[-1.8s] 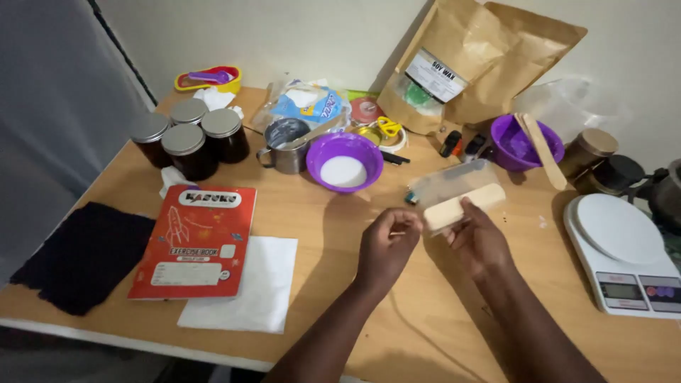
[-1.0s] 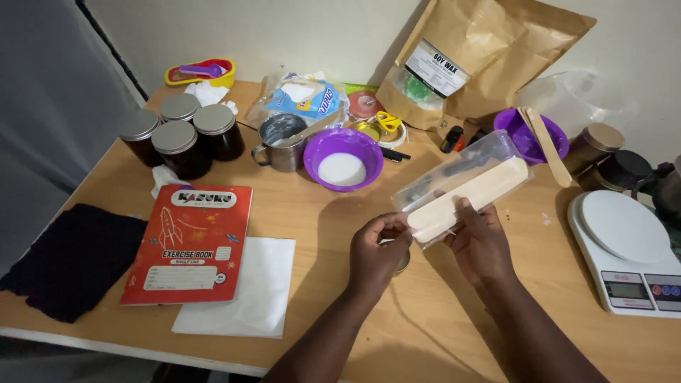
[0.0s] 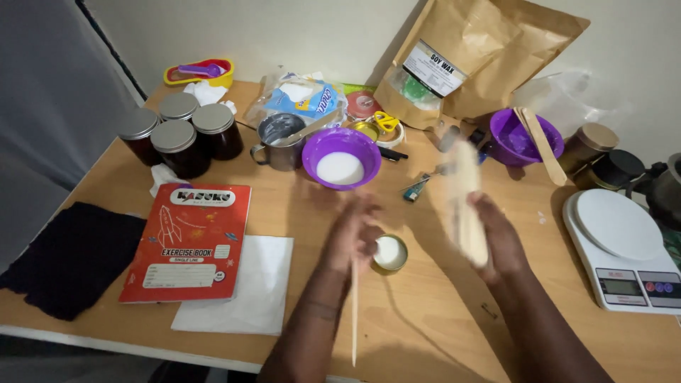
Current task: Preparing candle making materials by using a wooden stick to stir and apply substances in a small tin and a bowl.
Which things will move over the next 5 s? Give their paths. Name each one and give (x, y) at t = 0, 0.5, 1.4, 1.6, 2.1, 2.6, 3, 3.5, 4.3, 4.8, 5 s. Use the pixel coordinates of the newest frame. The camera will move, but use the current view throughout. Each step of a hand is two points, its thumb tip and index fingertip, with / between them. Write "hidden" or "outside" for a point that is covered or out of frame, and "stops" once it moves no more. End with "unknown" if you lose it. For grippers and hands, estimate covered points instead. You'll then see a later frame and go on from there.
clear packet of wooden sticks: (466, 202) (364, 186) (258, 76) (261, 93) stops
single wooden stick: (354, 303) (387, 252) (414, 201) (415, 200) (411, 197) (405, 197) (444, 189) (486, 204) (495, 211) (483, 215) (482, 215)
small gold tin of white wax: (388, 253) (388, 253) (388, 253) (388, 253) (388, 253) (388, 253) (388, 253) (399, 248) (406, 251) stops
left hand: (364, 191)/(374, 203) (367, 179)/(364, 178) (253, 66)/(245, 78) (255, 98)/(250, 102) (280, 65)/(251, 51) (384, 153)/(381, 144) (412, 189)/(414, 195) (401, 280)/(410, 227) (363, 187)/(352, 170) (348, 178)/(336, 166) (323, 178)/(308, 173)
right hand: (474, 193)/(465, 197) (410, 255)/(374, 265) (442, 230)/(429, 248) (443, 229)/(430, 247) (440, 221)/(419, 241) (431, 235)/(415, 226) (494, 189)/(469, 196) (504, 193)/(505, 183) (494, 185)/(496, 194) (480, 189)/(483, 196) (479, 189)/(483, 196)

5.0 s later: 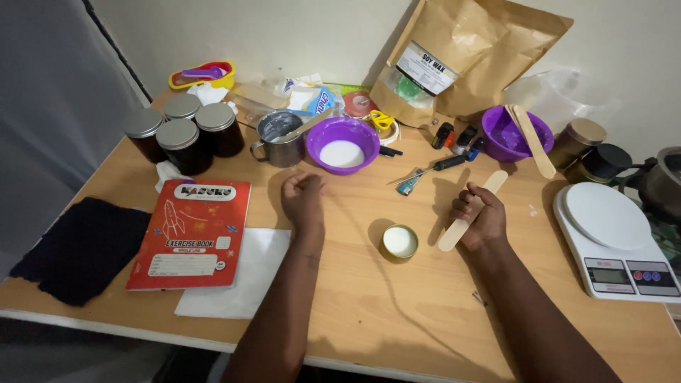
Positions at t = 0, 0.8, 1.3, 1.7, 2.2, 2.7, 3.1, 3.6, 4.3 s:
single wooden stick: (472, 211) (553, 185) (570, 139) (528, 189) (669, 273) (569, 216) (513, 184) (524, 200) (575, 282)
purple bowl of white liquid: (342, 146) (342, 146) (344, 147) (405, 152) (627, 191) (628, 198) (629, 206) stops
purple bowl with wax residue: (516, 132) (516, 132) (516, 132) (516, 132) (516, 132) (516, 132) (515, 137) (518, 156) (500, 208)
bunch of used wooden sticks: (531, 140) (531, 140) (531, 140) (531, 140) (531, 140) (531, 140) (530, 144) (537, 161) (514, 205)
left hand: (320, 178)/(306, 173) (316, 165)/(313, 164) (328, 160)/(308, 165) (372, 178)/(374, 172) (517, 218)/(515, 215) (477, 220)/(476, 213) (456, 218)/(458, 210) (446, 216)/(452, 211) (463, 204)/(459, 212)
right hand: (469, 186)/(473, 192) (553, 163)/(551, 167) (550, 152)/(554, 154) (516, 159)/(495, 160) (677, 203)/(668, 213) unknown

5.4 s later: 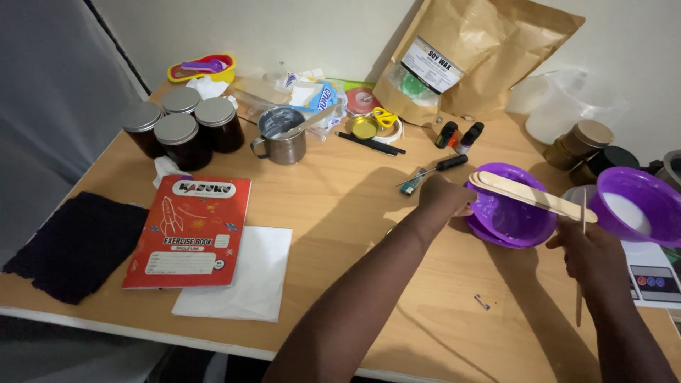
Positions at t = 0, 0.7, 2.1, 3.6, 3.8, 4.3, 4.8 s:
single wooden stick: (581, 255) (595, 187) (403, 223) (396, 225) stops
purple bowl with wax residue: (511, 202) (539, 146) (502, 143) stops
empty purple bowl: (507, 237) (505, 213) (344, 173) stops
bunch of used wooden sticks: (532, 196) (557, 139) (527, 143) stops
small orange dropper bottle: (455, 138) (455, 138) (455, 138) hidden hidden hidden (442, 127)
left hand: (475, 200)/(448, 184) (499, 155)/(481, 159) (315, 176)/(301, 169) (382, 192)/(385, 187) (377, 188)/(381, 184) stops
right hand: (564, 219)/(550, 247) (581, 176)/(576, 187) (413, 223)/(411, 234) (426, 123)/(430, 120) (452, 103)/(460, 106) (434, 109)/(446, 112) (439, 115)/(448, 112)

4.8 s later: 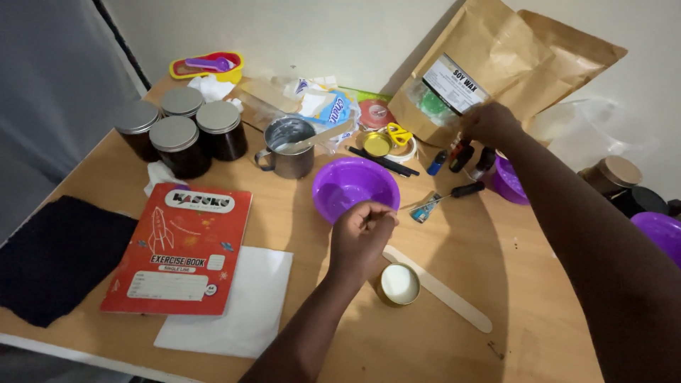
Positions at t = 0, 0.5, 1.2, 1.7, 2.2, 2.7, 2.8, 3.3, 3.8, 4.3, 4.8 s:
single wooden stick: (437, 288) (437, 288) (437, 288) (437, 288) (437, 288) (437, 288) (437, 288) (437, 288) (437, 288) (462, 339) (548, 345)
empty purple bowl: (355, 191) (355, 191) (355, 191) (360, 194) (365, 196) (372, 197) (375, 197) (385, 202) (387, 221) stops
left hand: (392, 219)/(397, 217) (393, 217)/(395, 226) (344, 195)/(347, 199) (339, 193)/(311, 183) (346, 200)/(320, 183) (347, 208)/(328, 181) (347, 208)/(329, 181) (357, 211)/(341, 183) (340, 198)/(311, 179) (351, 217)/(338, 199) (391, 281)/(370, 275)
right hand: (457, 134)/(466, 130) (459, 118)/(465, 114) (442, 235)/(434, 230) (437, 237)/(428, 234) (428, 235)/(419, 233) (429, 234)/(420, 232) (429, 235)/(421, 234) (431, 234)/(425, 234) (435, 239)/(434, 238) (469, 316)/(472, 298) (548, 297)/(531, 288)

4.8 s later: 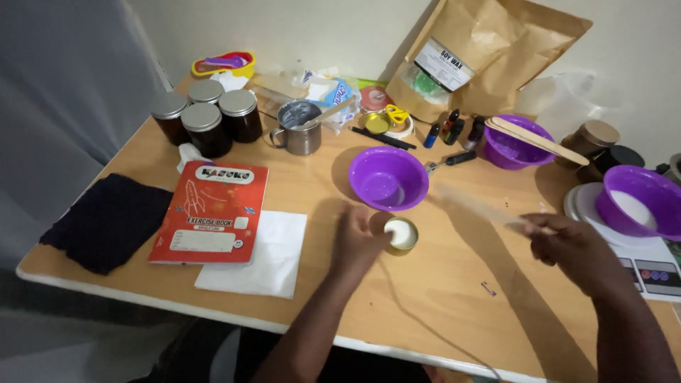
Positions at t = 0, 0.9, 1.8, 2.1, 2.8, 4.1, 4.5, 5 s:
single wooden stick: (498, 215) (475, 195) (489, 188) (488, 192) (483, 190) (478, 184) (481, 190) (489, 184)
small gold tin of white wax: (399, 235) (428, 241) (436, 243) stops
left hand: (392, 225)/(374, 222) (424, 269)/(428, 232) (434, 267)/(418, 242) (436, 267)/(421, 242) (437, 268)/(421, 240) (446, 261)/(441, 225) (442, 264)/(438, 221) (442, 261)/(432, 233)
right hand: (529, 232)/(516, 229) (499, 160)/(495, 157) (529, 161)/(509, 173) (522, 162)/(503, 176) (518, 161)/(502, 170) (502, 163)/(484, 160) (509, 166)/(498, 176) (526, 156)/(508, 180)

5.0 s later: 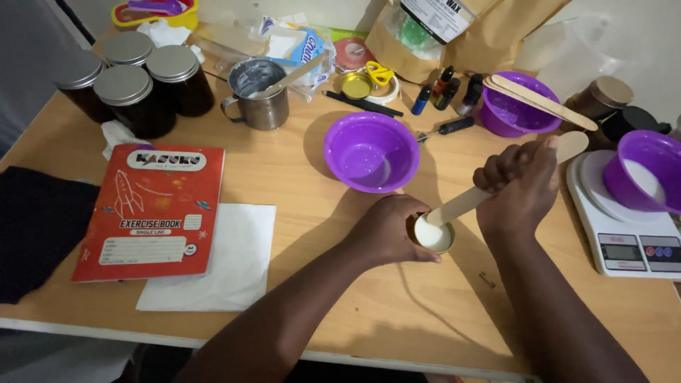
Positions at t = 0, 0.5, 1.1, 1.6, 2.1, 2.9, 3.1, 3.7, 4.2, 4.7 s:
single wooden stick: (505, 179) (505, 182) (505, 176) (503, 173) (500, 174) (489, 180) (488, 180) (502, 180) (509, 182) (511, 181)
left hand: (439, 263)/(426, 229) (439, 260)/(427, 225) (439, 261)/(430, 215) (439, 263)/(430, 214) (439, 262)/(430, 213) (441, 266)/(431, 215) (441, 265)/(432, 214) (431, 264)/(429, 212) (434, 263)/(430, 219) (433, 262)/(427, 218)
right hand: (548, 137)/(522, 167) (537, 148)/(509, 175) (539, 136)/(516, 158) (539, 127)/(519, 154) (533, 127)/(519, 151) (513, 139)/(511, 158) (511, 141)/(509, 159) (523, 145)/(525, 159) (542, 141)/(523, 162) (546, 139)/(526, 159)

